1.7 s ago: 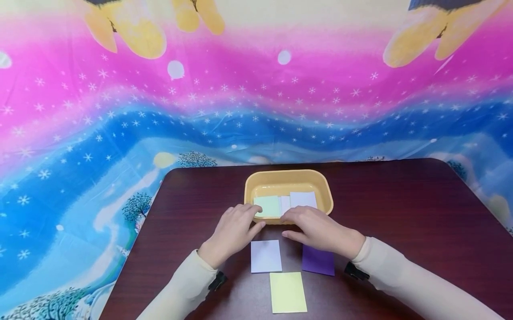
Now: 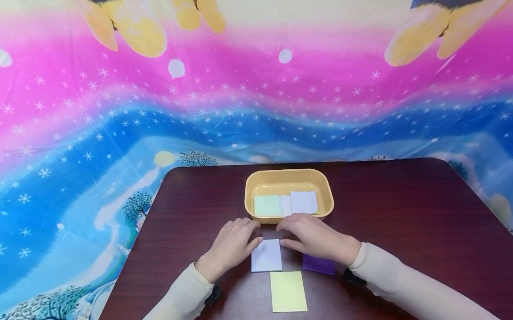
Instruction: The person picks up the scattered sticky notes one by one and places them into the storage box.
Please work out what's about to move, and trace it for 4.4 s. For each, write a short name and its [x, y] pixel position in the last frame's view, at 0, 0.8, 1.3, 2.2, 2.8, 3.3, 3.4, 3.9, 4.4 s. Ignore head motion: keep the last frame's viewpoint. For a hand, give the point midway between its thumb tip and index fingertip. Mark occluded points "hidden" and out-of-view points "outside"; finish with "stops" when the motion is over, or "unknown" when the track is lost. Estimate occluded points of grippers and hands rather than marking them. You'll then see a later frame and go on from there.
left hand: [263, 233] [264, 242] [265, 243] [268, 249] [266, 249] [264, 251] [264, 252] [261, 250] [261, 242]
right hand: [280, 239] [279, 246] [278, 250] [278, 254] [279, 254] [279, 254] [279, 254] [280, 252] [279, 249]

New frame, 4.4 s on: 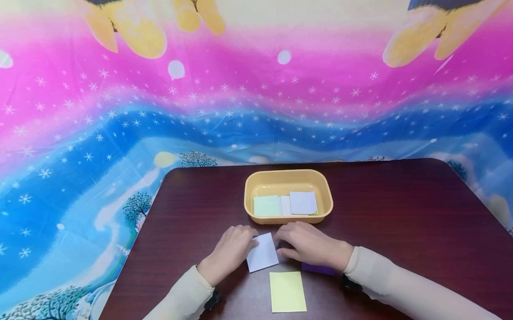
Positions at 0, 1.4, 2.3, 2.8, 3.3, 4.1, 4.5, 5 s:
pale lavender sticky note pad: [261, 252] [254, 242] [255, 235] [255, 228] [256, 221] [261, 210] [262, 205] [264, 202]
left hand: [260, 242] [256, 231] [257, 225] [257, 219] [257, 211] [260, 202] [261, 196] [264, 192]
right hand: [279, 249] [277, 244] [279, 234] [278, 230] [280, 227] [286, 218] [289, 214] [291, 209]

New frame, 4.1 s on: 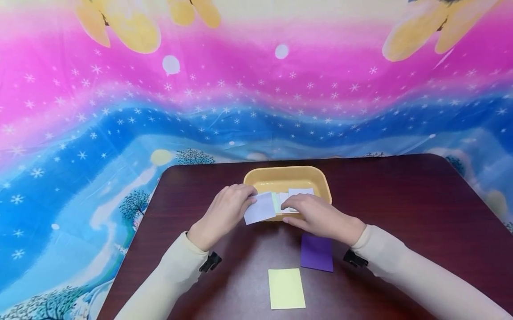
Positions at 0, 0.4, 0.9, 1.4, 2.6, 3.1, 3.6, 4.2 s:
pale lavender sticky note pad: [259, 208] [260, 203] [262, 200] [264, 195] [266, 192] stops
left hand: [258, 200] [259, 194] [262, 190] [264, 187] [267, 183] [270, 180] stops
right hand: [285, 216] [287, 211] [289, 206] [291, 203] [292, 199] [293, 196] unknown

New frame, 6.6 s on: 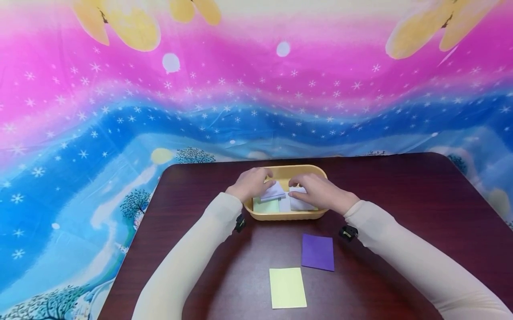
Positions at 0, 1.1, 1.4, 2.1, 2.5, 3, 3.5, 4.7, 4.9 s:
left hand: [277, 180] [283, 179] [284, 179] [289, 181] [294, 183] [298, 186] [300, 188] [305, 194] [305, 195]
right hand: [292, 191] [294, 193] [294, 192] [298, 193] [301, 194] [305, 195] [310, 196] [315, 201] [317, 201]

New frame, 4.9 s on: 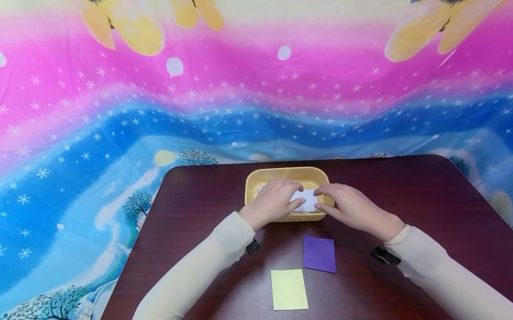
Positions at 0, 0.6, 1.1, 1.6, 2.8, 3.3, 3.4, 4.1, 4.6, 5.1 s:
left hand: [306, 196] [307, 198] [308, 200] [310, 203] [314, 211] [316, 214] [316, 215] [317, 222] [319, 227] [318, 233]
right hand: [318, 202] [322, 206] [324, 210] [327, 212] [329, 222] [326, 227] [326, 227] [324, 235] [321, 239] [319, 242]

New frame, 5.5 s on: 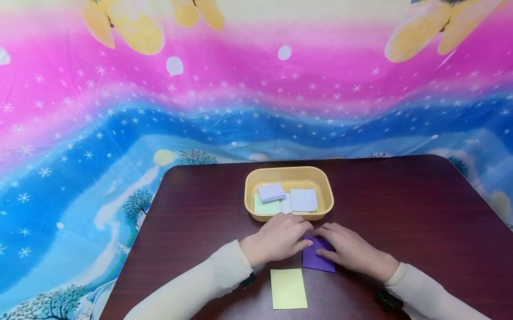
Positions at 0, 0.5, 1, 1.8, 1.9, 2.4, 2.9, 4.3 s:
dark purple sticky note pad: [319, 253] [319, 253] [320, 253] [321, 254] [320, 254] [322, 254] [323, 251] [328, 245]
left hand: [315, 238] [312, 242] [310, 242] [306, 242] [306, 241] [305, 242] [305, 241] [309, 236]
right hand: [317, 244] [315, 248] [316, 248] [318, 250] [318, 250] [318, 242] [318, 239] [324, 233]

